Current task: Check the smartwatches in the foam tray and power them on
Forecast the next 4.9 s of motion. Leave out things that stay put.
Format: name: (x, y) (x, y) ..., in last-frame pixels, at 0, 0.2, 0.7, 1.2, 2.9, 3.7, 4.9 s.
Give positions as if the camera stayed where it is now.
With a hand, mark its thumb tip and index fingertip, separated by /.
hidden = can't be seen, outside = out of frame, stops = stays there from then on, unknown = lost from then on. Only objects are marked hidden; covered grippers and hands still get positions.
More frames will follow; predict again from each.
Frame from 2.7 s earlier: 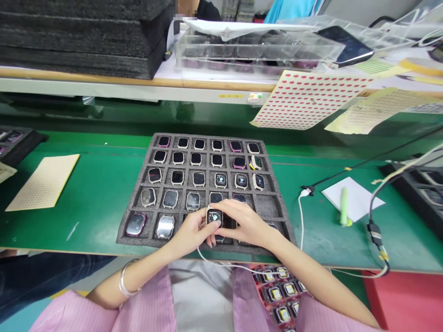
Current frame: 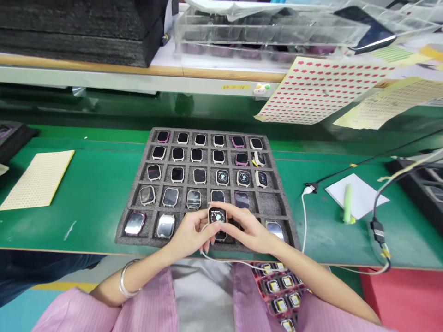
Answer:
smartwatch with yellow tab: (217, 218) (216, 218) (215, 221) (214, 223) (267, 204) stops
purple smartwatch: (242, 200) (242, 200) (242, 200) (242, 200) (228, 201) (200, 215) (205, 216)
left hand: (222, 223)/(217, 227) (221, 223)/(217, 228) (220, 226)/(219, 232) (220, 225)/(218, 228) (205, 228)/(211, 213) (209, 217)/(208, 216) (212, 223)/(211, 213)
right hand: (221, 223)/(210, 202) (221, 223)/(209, 203) (223, 218)/(206, 206) (218, 242)/(207, 204) (229, 208)/(225, 188) (199, 226)/(197, 207) (205, 228)/(200, 207)

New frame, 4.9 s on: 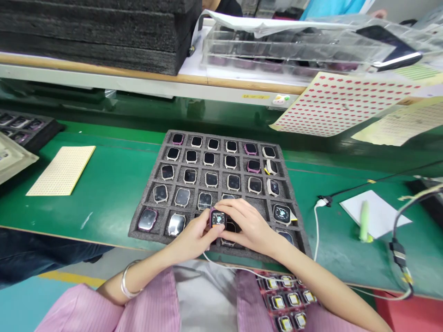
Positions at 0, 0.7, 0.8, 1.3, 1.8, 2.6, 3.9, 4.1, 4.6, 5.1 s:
purple smartwatch: (218, 219) hidden hidden hidden hidden (258, 209) stops
silver smartwatch: (228, 197) (228, 197) (228, 202) (211, 216) (212, 206) (210, 231) (206, 233) (209, 232) stops
black charging dock with white cable: hidden (208, 213) (208, 212) (203, 227) (199, 205) (192, 221) (179, 223) (178, 226) (183, 238) (184, 236)
left hand: (224, 227)/(222, 218) (216, 232)/(215, 219) (216, 233)/(216, 218) (218, 238)/(218, 212) (213, 221)/(207, 205) (214, 236)/(198, 210) (204, 231)/(187, 218) (204, 237)/(187, 222) (207, 246)/(191, 233) (205, 239)/(191, 233)
right hand: (217, 231)/(213, 210) (235, 211)/(232, 200) (229, 210)/(228, 199) (213, 224)/(209, 208) (214, 212)/(213, 198) (216, 238)/(203, 223) (212, 240)/(202, 222) (214, 238)/(203, 223) (219, 230)/(206, 222) (217, 231)/(205, 226)

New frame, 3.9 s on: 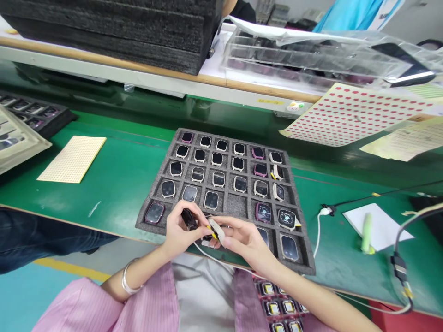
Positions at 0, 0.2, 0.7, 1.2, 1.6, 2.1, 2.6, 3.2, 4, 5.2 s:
silver smartwatch: (216, 230) (219, 229) (223, 226) (223, 230) (221, 240) (235, 263) (307, 226) (242, 218) (246, 218) (245, 200)
black charging dock with white cable: (189, 219) (189, 221) (193, 233) (193, 231) (198, 227) (205, 235) hidden hidden hidden (215, 211)
left hand: (213, 228)/(197, 214) (213, 234)/(197, 218) (216, 243)/(202, 228) (213, 236)/(201, 229) (221, 245)/(206, 224) (227, 258)/(213, 234) unknown
right hand: (222, 237)/(211, 220) (225, 235)/(212, 220) (230, 228)/(216, 220) (227, 228)/(214, 223) (229, 254)/(213, 228) (251, 297)/(219, 242) (304, 228)/(269, 220) (240, 225)/(231, 210) (242, 230)/(237, 207) (243, 207)/(241, 194)

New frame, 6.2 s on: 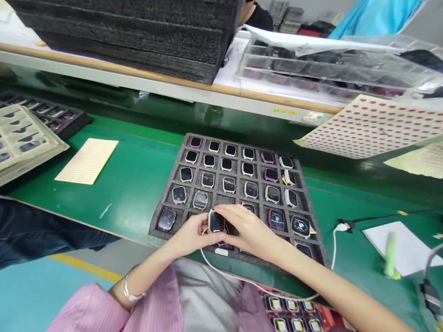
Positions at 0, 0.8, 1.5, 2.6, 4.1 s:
silver smartwatch: (216, 221) (224, 228) (223, 235) (228, 219) (219, 203)
silver smartwatch: (201, 200) (201, 200) (201, 200) (201, 200) (194, 217)
left hand: (227, 237)/(226, 222) (232, 230)/(229, 229) (227, 241)/(226, 244) (227, 240)/(225, 227) (201, 218)/(200, 219)
right hand: (219, 233)/(213, 213) (226, 242)/(221, 218) (230, 241)/(221, 226) (228, 225)/(224, 209) (199, 224)/(189, 209)

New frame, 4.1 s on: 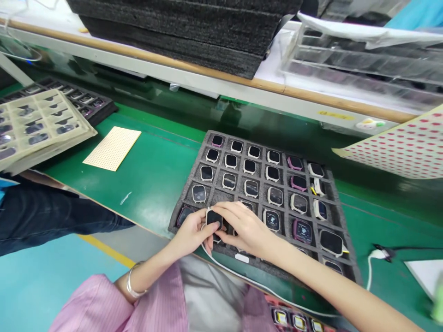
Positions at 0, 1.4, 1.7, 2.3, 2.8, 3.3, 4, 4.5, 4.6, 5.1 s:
silver smartwatch: (215, 219) (224, 201) (226, 198) (231, 191) stops
silver smartwatch: (199, 194) (199, 194) (200, 195) (197, 224) (194, 230) (201, 217) (206, 217) (212, 186) stops
purple smartwatch: (185, 216) (185, 216) (185, 216) (185, 216) (185, 216) (185, 216) (185, 216) (185, 216) (185, 216) (199, 206)
black charging dock with white cable: hidden (197, 221) (197, 223) hidden hidden hidden hidden (200, 221) (201, 226) (186, 224)
left hand: (222, 222)/(219, 221) (207, 230)/(207, 226) (207, 236)/(207, 227) (207, 234)/(204, 226) (201, 232)/(202, 230) (209, 219)/(208, 219) (211, 219)/(210, 217) (212, 238)/(209, 225) (210, 244)/(208, 232) (194, 235)/(197, 224)
right hand: (219, 227)/(210, 210) (225, 210)/(218, 193) (204, 203)/(201, 191) (198, 235)/(195, 218) (216, 246)/(210, 228) (233, 238)/(223, 226) (208, 225)/(204, 209) (210, 196)/(212, 183) (211, 192)/(212, 180) (199, 213)/(202, 202)

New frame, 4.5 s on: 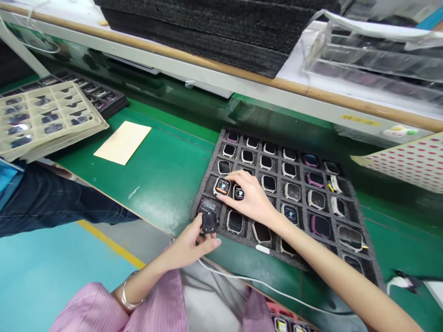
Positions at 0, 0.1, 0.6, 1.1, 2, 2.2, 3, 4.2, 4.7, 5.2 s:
purple smartwatch: (207, 207) (207, 207) (207, 207) (207, 217) (208, 221) (208, 221) (212, 210) stops
silver smartwatch: (235, 221) (235, 221) hidden hidden hidden hidden (234, 222) (233, 229) stops
black charging dock with white cable: (208, 222) (209, 227) (194, 224) hidden hidden hidden (212, 226) hidden hidden hidden
left hand: (220, 241)/(217, 227) (218, 246)/(216, 234) (203, 235)/(205, 225) (217, 223)/(217, 220) (214, 223)/(215, 220) (215, 223)/(215, 219) (225, 242)/(220, 231) (243, 231)/(240, 230) (240, 232)/(239, 231) (239, 234)/(237, 230)
right hand: (220, 197)/(222, 184) (220, 193)/(222, 181) (207, 214)/(211, 202) (210, 229)/(204, 212) (210, 232)/(206, 212) (210, 231)/(206, 211) (233, 229)/(233, 216) (235, 244)/(231, 217) stops

